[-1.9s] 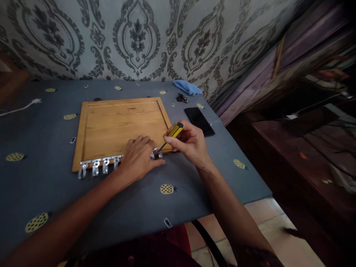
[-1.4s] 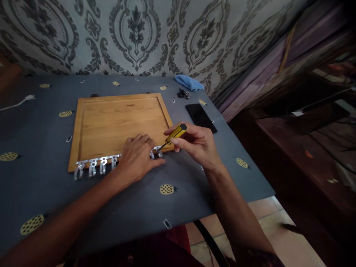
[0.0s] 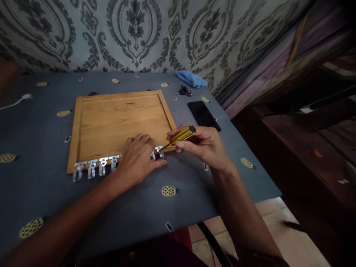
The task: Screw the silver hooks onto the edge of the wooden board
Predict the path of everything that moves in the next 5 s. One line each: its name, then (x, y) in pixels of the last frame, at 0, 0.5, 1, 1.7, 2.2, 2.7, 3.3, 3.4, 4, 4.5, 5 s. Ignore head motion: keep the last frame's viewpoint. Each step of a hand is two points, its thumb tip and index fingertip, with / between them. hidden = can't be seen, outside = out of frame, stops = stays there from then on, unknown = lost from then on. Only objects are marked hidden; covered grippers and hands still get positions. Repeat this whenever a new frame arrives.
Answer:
yellow and black screwdriver: (177, 138) (175, 135) (176, 135) (177, 135) (182, 132) (177, 134) (177, 135) (177, 134) (177, 131) (173, 127) (174, 125)
left hand: (164, 160)/(154, 149) (164, 160)/(153, 149) (164, 161)/(154, 149) (164, 161)/(154, 149) (164, 161)/(154, 149) (164, 161)/(154, 149) (164, 161)/(154, 149) (164, 160)/(154, 149) (185, 132)/(192, 129) (180, 127)/(184, 128) (180, 125)/(183, 128)
right hand: (173, 145)/(169, 140) (165, 139)/(167, 137) (168, 139)/(167, 136) (169, 136)/(167, 135) (178, 131)/(173, 126) (172, 135)/(166, 131) (170, 135)/(166, 130) (169, 135)/(164, 133) (167, 140)/(169, 146) (159, 165)/(156, 149) (158, 164)/(155, 149)

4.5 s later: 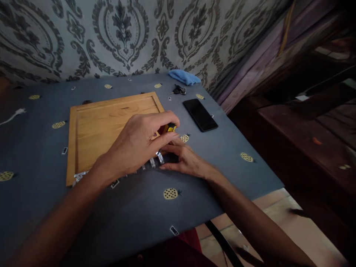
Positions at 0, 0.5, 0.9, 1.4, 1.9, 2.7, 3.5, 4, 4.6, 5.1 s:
yellow and black screwdriver: (167, 131) (167, 129) (166, 132) (162, 136) (157, 142) (162, 145) (165, 147) (162, 141) (162, 135) (161, 134)
left hand: (174, 132)/(178, 132) (174, 129)/(177, 132) (196, 102)/(173, 134) (206, 107)/(174, 140) (184, 59)/(148, 124) (183, 94)/(158, 132) (208, 106)/(162, 133) (175, 112)/(181, 110) (175, 111)/(180, 107) (176, 107)/(179, 110)

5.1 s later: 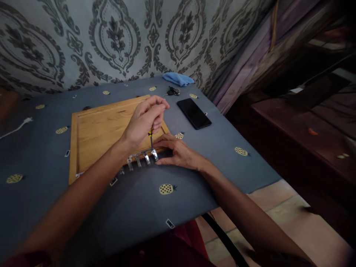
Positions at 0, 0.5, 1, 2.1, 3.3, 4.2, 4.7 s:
yellow and black screwdriver: (151, 132) (151, 126) (153, 125) (138, 131) (57, 143) (66, 146) (41, 138)
left hand: (163, 106)/(166, 109) (157, 121)/(153, 116) (154, 123)/(155, 120) (140, 125)/(137, 121) (55, 135)/(47, 136) (63, 141)/(61, 133) (34, 131)/(29, 127)
right hand: (154, 164)/(150, 149) (154, 164)/(150, 150) (154, 164)/(151, 149) (155, 165)/(149, 148) (180, 166)/(178, 168) (179, 172)/(178, 169) (179, 174)/(178, 170)

